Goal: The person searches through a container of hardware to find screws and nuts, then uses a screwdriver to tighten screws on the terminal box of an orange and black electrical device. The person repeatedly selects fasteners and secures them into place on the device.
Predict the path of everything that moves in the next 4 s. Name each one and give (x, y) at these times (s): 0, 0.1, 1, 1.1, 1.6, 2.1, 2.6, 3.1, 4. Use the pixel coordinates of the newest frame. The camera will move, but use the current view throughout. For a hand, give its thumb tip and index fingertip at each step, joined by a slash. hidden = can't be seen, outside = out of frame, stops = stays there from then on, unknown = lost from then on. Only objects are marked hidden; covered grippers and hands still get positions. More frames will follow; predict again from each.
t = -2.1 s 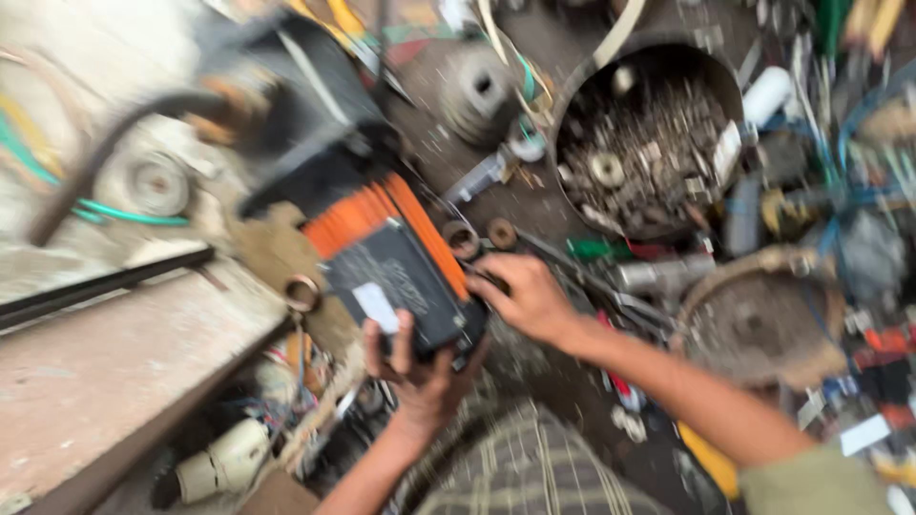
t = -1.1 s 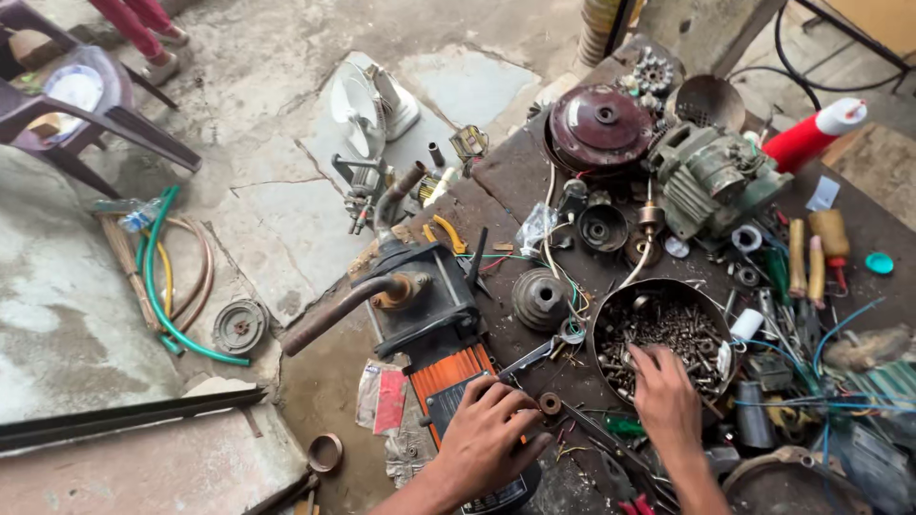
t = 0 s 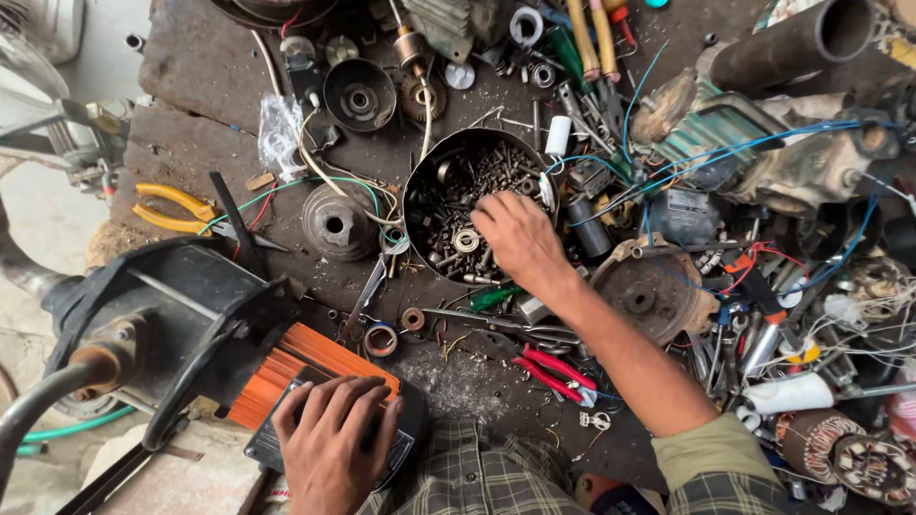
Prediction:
small screwdriver with dark yellowish handle: hidden hidden (461, 186) (458, 174) (484, 186) (534, 247) hidden hidden hidden
left hand: (394, 401)/(381, 388) (395, 400)/(382, 387) (397, 396)/(384, 384) (397, 399)/(385, 385) (398, 397)/(385, 385) (397, 392)/(385, 378) (398, 395)/(386, 381) (400, 399)/(387, 386) (440, 248)/(411, 227)
right hand: (500, 226)/(478, 215) (499, 213)/(480, 200) (458, 188)/(470, 185) (455, 185)/(470, 184) (462, 199)/(469, 199) (505, 264)/(499, 252) (511, 212)/(490, 199) (512, 227)/(491, 215) (513, 226)/(493, 220)

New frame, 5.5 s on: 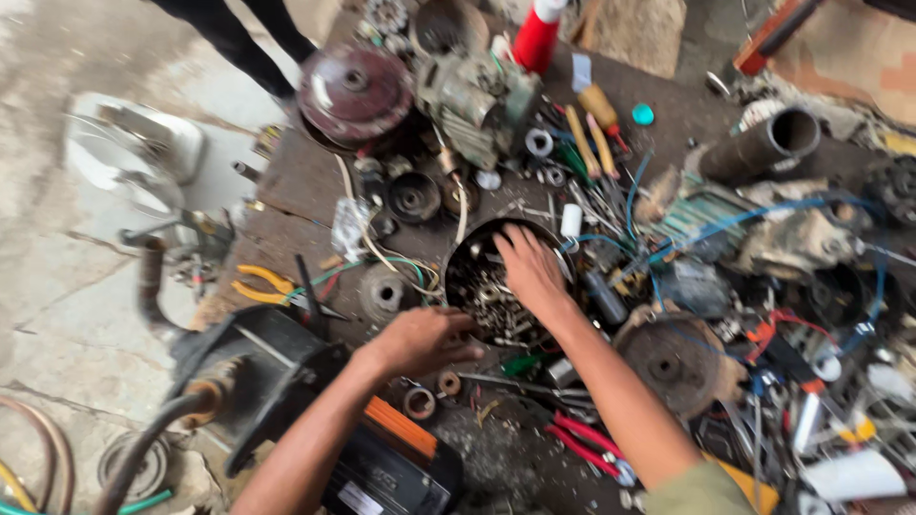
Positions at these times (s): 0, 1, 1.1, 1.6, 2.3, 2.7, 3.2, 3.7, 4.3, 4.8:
right hand: (515, 253)/(500, 232) (504, 285)/(485, 274) (508, 289)/(489, 278) (511, 258)/(489, 239) (519, 275)/(494, 268) (517, 260)/(493, 242) (521, 270)/(497, 259) (517, 266)/(495, 259) stops

